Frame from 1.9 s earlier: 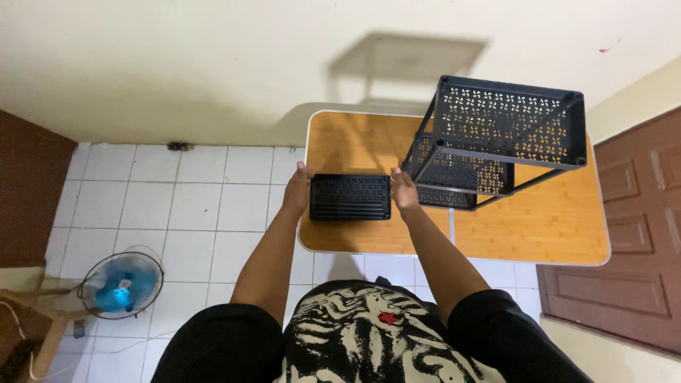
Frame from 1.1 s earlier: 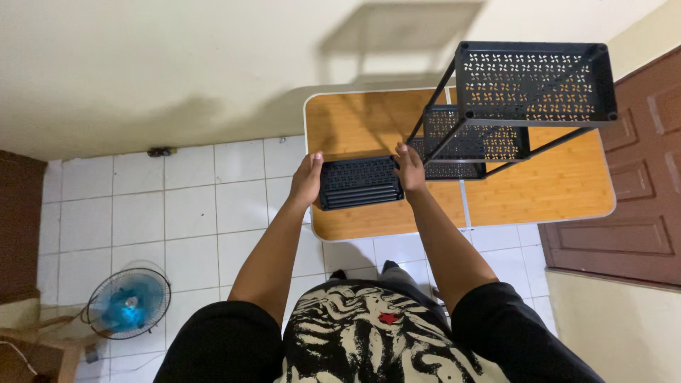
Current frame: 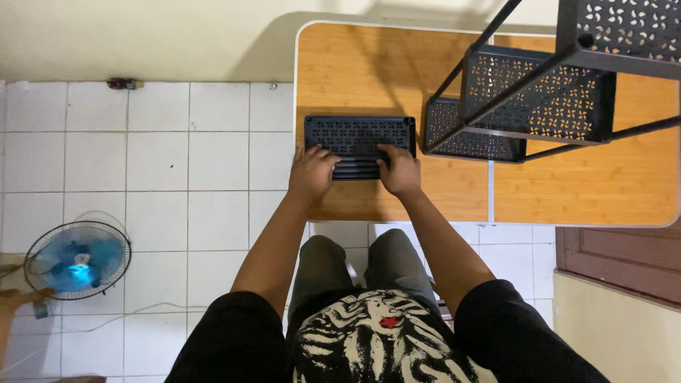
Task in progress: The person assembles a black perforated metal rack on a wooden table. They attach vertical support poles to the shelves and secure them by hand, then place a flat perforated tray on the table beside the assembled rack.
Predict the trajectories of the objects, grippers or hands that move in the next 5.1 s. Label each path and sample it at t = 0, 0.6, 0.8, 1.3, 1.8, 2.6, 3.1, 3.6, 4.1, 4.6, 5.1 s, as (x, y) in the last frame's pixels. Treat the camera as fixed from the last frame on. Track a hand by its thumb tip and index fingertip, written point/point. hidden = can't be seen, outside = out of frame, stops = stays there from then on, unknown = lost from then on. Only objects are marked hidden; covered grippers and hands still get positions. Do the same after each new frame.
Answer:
black support pole: (358, 159) (354, 156) (350, 154) (354, 131) (355, 102) (382, 61) outside outside outside outside outside
left hand: (331, 166)/(336, 160) (320, 159)/(326, 154) (319, 156)/(326, 149) (324, 130)/(326, 124) (332, 99)/(320, 81) (356, 44)/(348, 28) outside outside outside outside outside
right hand: (380, 162)/(381, 147) (383, 167)/(379, 147) (382, 169)/(378, 156) (381, 143)/(385, 133) (396, 116)/(398, 104) (417, 96)/(426, 80) (485, 41)/(493, 22) (482, 34)/(488, 12) (460, 74)/(482, 36) (482, 61)/(482, 44) (506, 52)/(498, 38)

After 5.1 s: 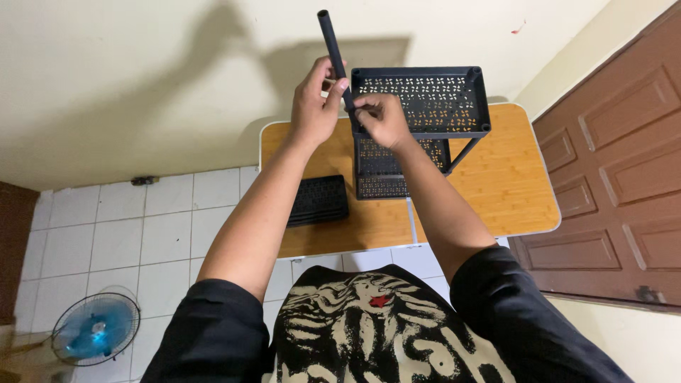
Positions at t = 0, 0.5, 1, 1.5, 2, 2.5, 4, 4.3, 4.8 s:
black support pole: (339, 70) (357, 78) (352, 77) (348, 81) (350, 82) (352, 82) (349, 82) (348, 78) (341, 66)
left hand: (347, 80)/(342, 62) (363, 86)/(357, 72) (357, 83)/(358, 76) (362, 92)/(357, 84) (367, 97)/(361, 90) (369, 96)/(355, 98) (366, 99)/(355, 109) (372, 82)/(355, 102) (357, 61)/(357, 66)
right hand: (358, 112)/(350, 105) (356, 123)/(354, 115) (356, 124)/(352, 115) (356, 123)/(355, 122) (358, 126)/(356, 120) (359, 132)/(359, 124) (349, 134)/(348, 123) (353, 129)/(348, 118) (352, 115)/(349, 110)

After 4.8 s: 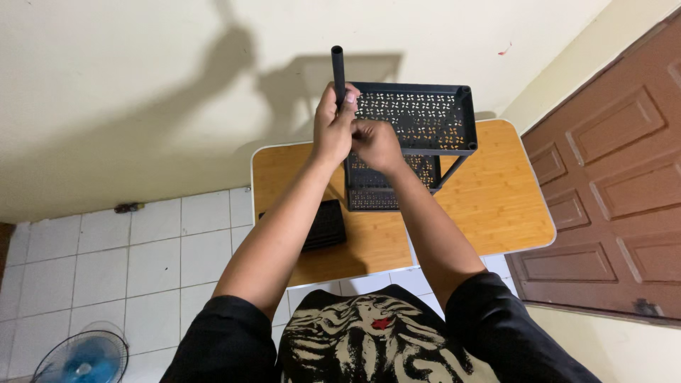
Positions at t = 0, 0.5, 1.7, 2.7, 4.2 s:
left hand: (356, 93)/(356, 97) (360, 103)/(342, 117) (358, 86)/(360, 92) (365, 103)/(350, 112) (368, 94)/(350, 112)

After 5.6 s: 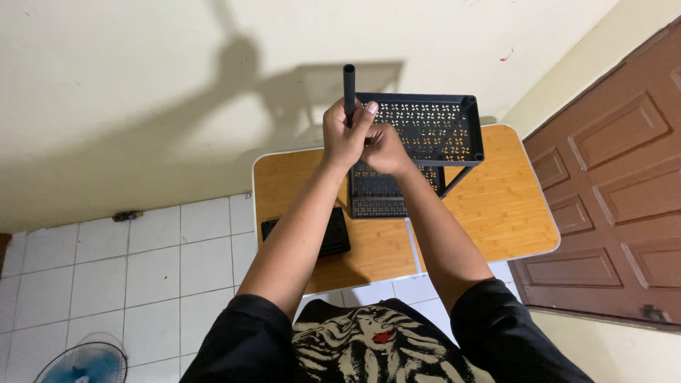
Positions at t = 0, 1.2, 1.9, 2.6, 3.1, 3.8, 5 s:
left hand: (375, 104)/(356, 124) (372, 109)/(354, 126) (353, 102)/(362, 104) (374, 105)/(356, 121) (368, 113)/(352, 130) (367, 116)/(357, 131) (359, 99)/(358, 99)

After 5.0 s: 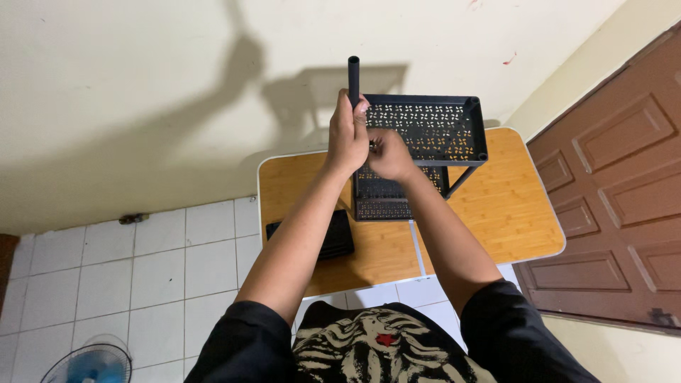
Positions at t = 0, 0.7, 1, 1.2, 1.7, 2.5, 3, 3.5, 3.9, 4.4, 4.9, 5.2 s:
left hand: (362, 102)/(361, 102) (373, 107)/(363, 119) (373, 109)/(365, 122) (373, 105)/(364, 122) (348, 100)/(362, 109) (374, 104)/(364, 120) (374, 96)/(367, 122) (356, 96)/(368, 103) (356, 95)/(367, 103) (379, 101)/(368, 118) (376, 99)/(370, 120) (361, 95)/(363, 119)

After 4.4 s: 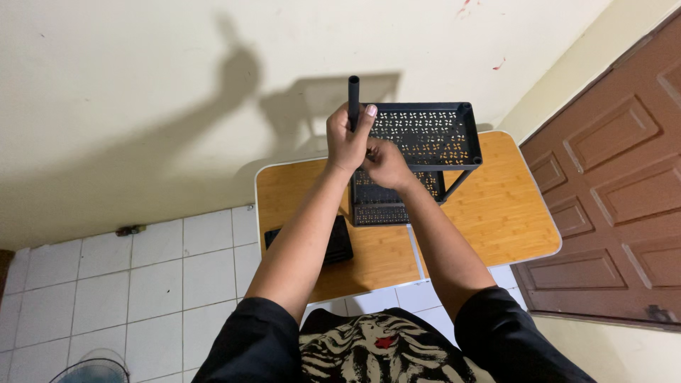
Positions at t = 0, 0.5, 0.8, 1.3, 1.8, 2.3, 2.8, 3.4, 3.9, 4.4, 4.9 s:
left hand: (375, 108)/(365, 125) (372, 106)/(366, 127) (357, 103)/(360, 125) (358, 102)/(370, 110) (358, 103)/(369, 120) (380, 105)/(364, 132) (370, 101)/(362, 130) (347, 95)/(363, 108) (353, 96)/(367, 112) (360, 98)/(372, 108) (348, 103)/(358, 126)

